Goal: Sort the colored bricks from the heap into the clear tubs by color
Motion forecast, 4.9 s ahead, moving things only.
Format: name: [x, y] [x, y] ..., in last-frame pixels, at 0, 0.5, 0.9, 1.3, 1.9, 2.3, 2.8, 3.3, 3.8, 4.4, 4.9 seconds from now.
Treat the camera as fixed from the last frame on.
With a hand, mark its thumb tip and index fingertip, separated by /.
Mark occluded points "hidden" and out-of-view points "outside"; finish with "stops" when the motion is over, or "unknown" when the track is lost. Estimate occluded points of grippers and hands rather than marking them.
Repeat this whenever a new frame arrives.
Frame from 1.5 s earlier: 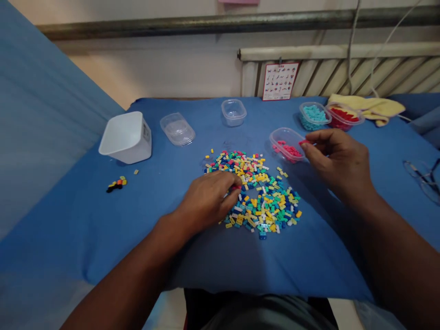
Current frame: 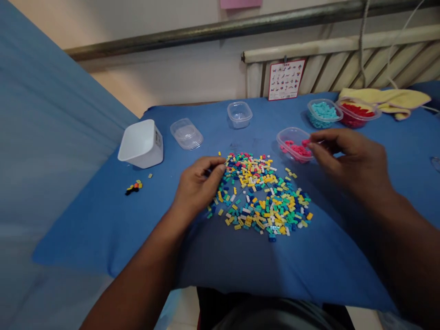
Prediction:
small pink brick: hidden hidden hidden hidden hidden hidden [235, 161] [305, 132] hidden hidden hidden
left hand: [227, 168]/[229, 165] [220, 171]/[226, 169] [217, 177]/[223, 175] [223, 170]/[226, 168] [230, 174]/[233, 175] [231, 178]/[231, 179] [239, 166]/[234, 171] [300, 134]/[298, 132] [244, 178]/[245, 181] [284, 224]/[279, 189] [241, 202]/[242, 182]
right hand: [310, 149]/[308, 142] [344, 137]/[342, 133] [335, 143]/[332, 141] [331, 143]/[330, 142] [330, 142]/[328, 142] [327, 142]/[325, 143] [325, 143]/[322, 144] [324, 143]/[321, 144] [323, 143]/[320, 144] stops

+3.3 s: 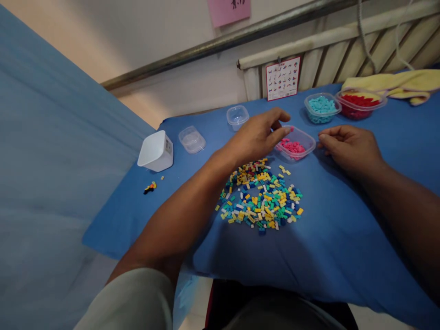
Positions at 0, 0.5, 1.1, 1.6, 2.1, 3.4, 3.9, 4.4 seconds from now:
small pink brick: hidden hidden hidden hidden [224, 198] [222, 193] [222, 180] [276, 133]
left hand: [285, 132]/[286, 130] [237, 176]/[240, 179] [271, 218]/[271, 186] [233, 198]/[236, 180] [227, 171]/[232, 172] [223, 197]/[227, 197] [230, 181]/[230, 184] [273, 128]/[278, 123]

